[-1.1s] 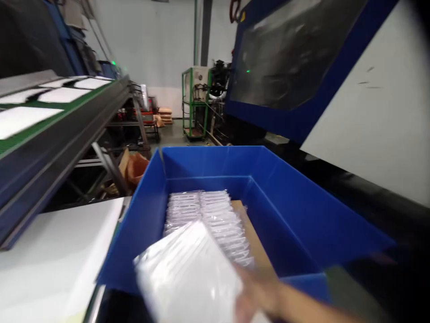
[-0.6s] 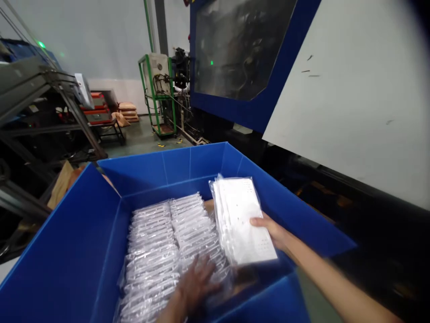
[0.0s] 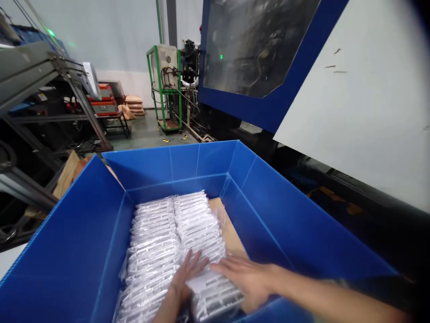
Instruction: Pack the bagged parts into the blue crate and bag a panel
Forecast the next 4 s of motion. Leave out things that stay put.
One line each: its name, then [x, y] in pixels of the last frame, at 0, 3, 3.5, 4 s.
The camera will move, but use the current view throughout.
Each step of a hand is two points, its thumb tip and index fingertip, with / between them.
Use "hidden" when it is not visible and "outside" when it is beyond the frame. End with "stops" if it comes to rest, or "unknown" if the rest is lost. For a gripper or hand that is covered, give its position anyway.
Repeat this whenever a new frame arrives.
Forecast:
left hand: [204, 284]/[212, 269] [180, 271]/[186, 264] [181, 276]/[186, 269] [175, 277]/[184, 268]

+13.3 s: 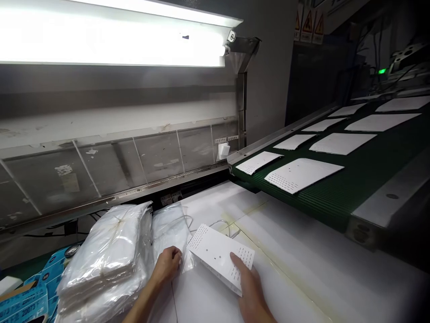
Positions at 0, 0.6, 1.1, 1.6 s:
white perforated plastic panel: [220, 255] [228, 251] [223, 259] [196, 256]
clear plastic bag: [171, 239] [173, 240] [174, 241] [151, 243]
left hand: [179, 254]/[181, 259] [183, 258]/[183, 264] [173, 239]/[174, 246] [142, 214]/[140, 216]
right hand: [233, 251]/[231, 252] [243, 252]/[241, 249] [235, 258]/[234, 254] [210, 251]/[214, 245]

